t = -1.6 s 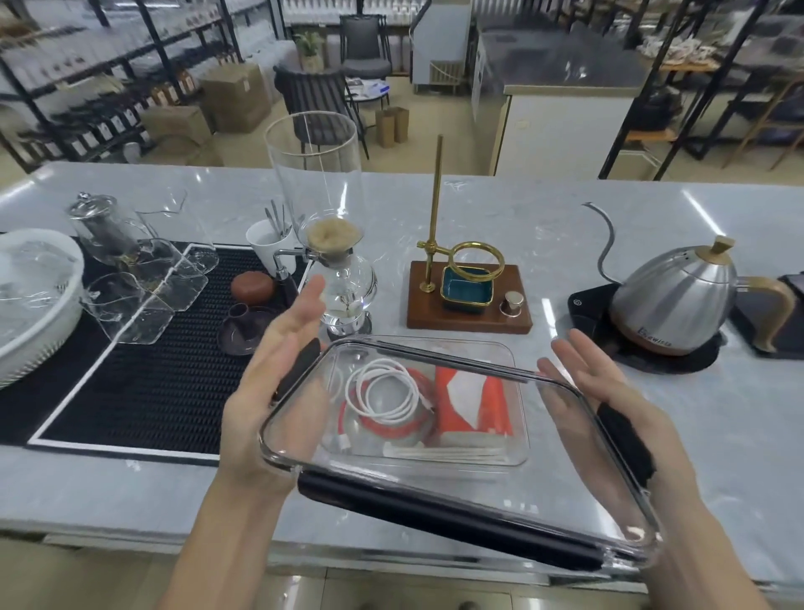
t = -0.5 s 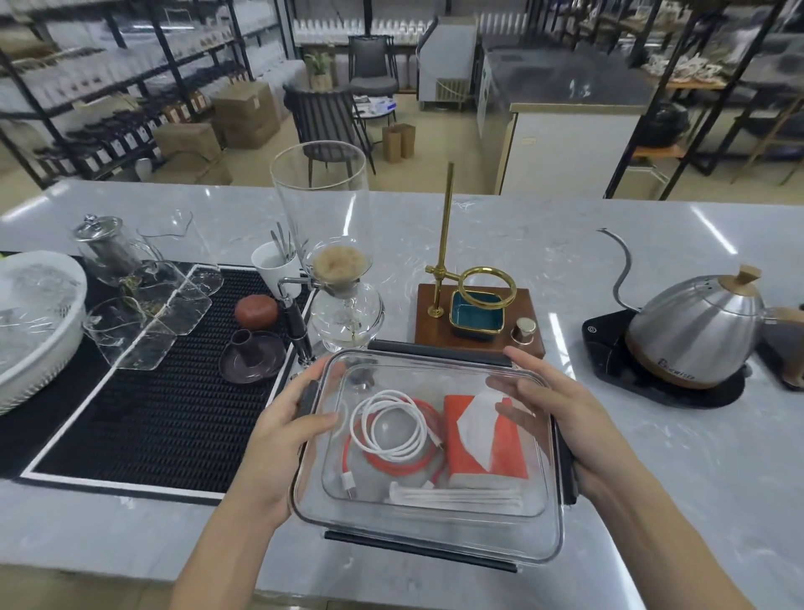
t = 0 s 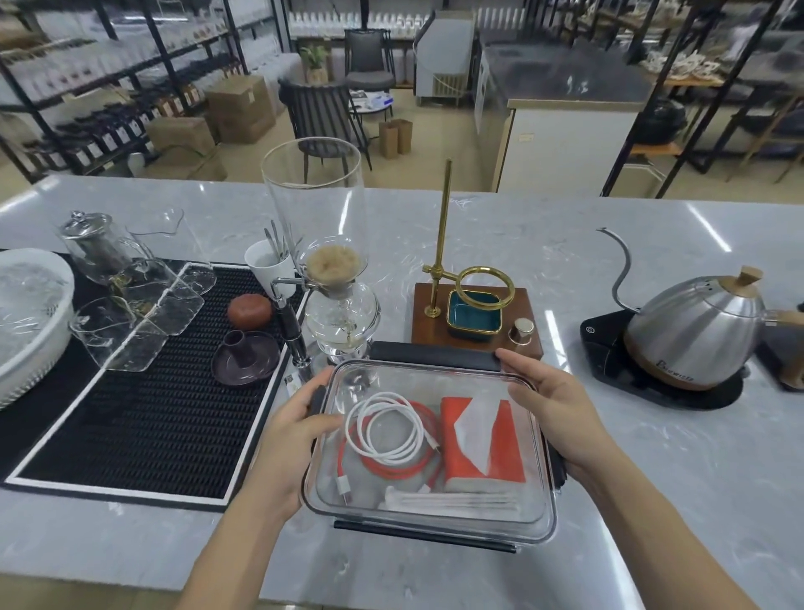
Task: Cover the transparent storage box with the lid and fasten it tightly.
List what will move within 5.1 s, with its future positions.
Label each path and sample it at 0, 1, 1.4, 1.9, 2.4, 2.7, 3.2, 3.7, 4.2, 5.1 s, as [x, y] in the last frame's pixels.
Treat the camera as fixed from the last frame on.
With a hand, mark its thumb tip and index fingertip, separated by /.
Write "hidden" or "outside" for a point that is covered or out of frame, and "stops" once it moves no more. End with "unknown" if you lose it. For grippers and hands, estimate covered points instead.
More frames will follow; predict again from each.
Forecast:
left hand: [341, 425]/[345, 373] [341, 410]/[342, 375] [341, 407]/[344, 382] [332, 400]/[344, 400] [315, 410]/[319, 409] [351, 484]/[326, 498] [350, 501]/[351, 516] [352, 502]/[350, 527] [381, 528]/[351, 438] [393, 535]/[375, 436]
right hand: [509, 385]/[495, 351] [521, 383]/[498, 364] [522, 386]/[504, 372] [523, 382]/[505, 369] [553, 403]/[543, 400] [562, 516]/[532, 559] [497, 525]/[484, 549] [498, 523]/[480, 549] [486, 551]/[545, 459] [466, 539]/[500, 433]

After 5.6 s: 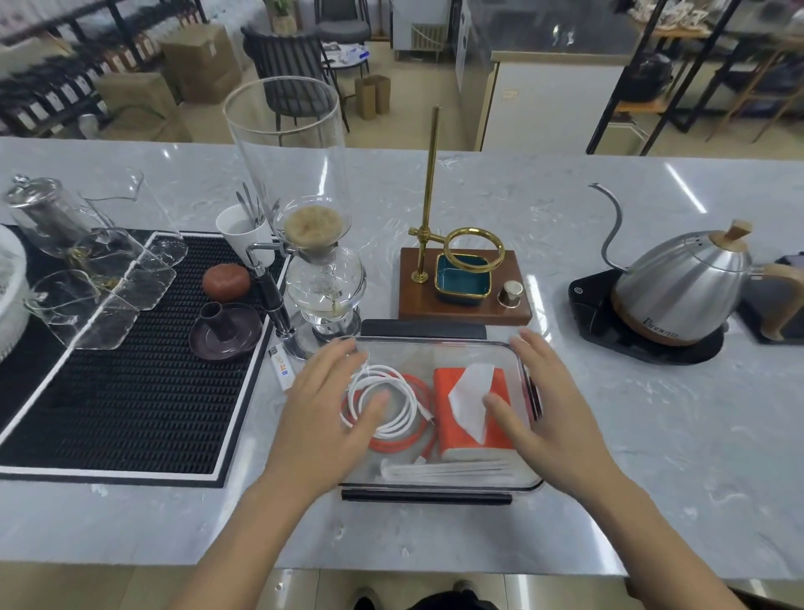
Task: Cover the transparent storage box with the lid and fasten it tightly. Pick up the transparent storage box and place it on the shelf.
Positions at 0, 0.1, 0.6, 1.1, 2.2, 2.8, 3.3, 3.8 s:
clear lid with black latches: [422, 410] [426, 409] [428, 409] [430, 409] [426, 411] [424, 429] [337, 511] outside
transparent storage box holding cables and tissues: [422, 414] [422, 414] [422, 414] [422, 414] [426, 413] [425, 432] [337, 517] outside
left hand: [383, 392]/[368, 357] [406, 368]/[389, 331] [419, 357]/[398, 324] [394, 375]/[385, 347] [322, 396]/[350, 381] [296, 445]/[334, 417] outside/[227, 557] outside
right hand: [485, 393]/[506, 338] [458, 369]/[473, 320] [448, 362]/[460, 333] [486, 365]/[489, 333] [530, 394]/[496, 387] [520, 390]/[493, 377] [420, 441]/[391, 416] outside

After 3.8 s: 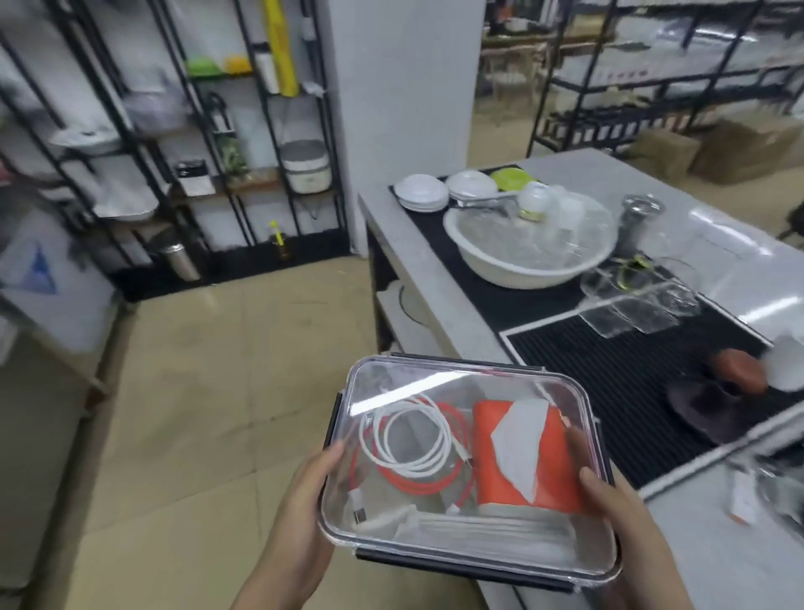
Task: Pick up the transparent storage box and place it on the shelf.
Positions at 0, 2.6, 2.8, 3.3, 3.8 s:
clear lid with black latches: [467, 465] [125, 87] [114, 72] [108, 35] [117, 37]
transparent storage box holding cables and tissues: [467, 469] [126, 89] [115, 75] [108, 37] [119, 43]
left hand: [345, 444]/[377, 423] [76, 73]/[89, 83] [80, 69]/[95, 90] [95, 46]/[95, 58] [103, 37]/[107, 58]
right hand: [577, 476]/[559, 428] [160, 64]/[156, 75] [144, 49]/[144, 60] [116, 35]/[134, 44] [139, 44]/[148, 49]

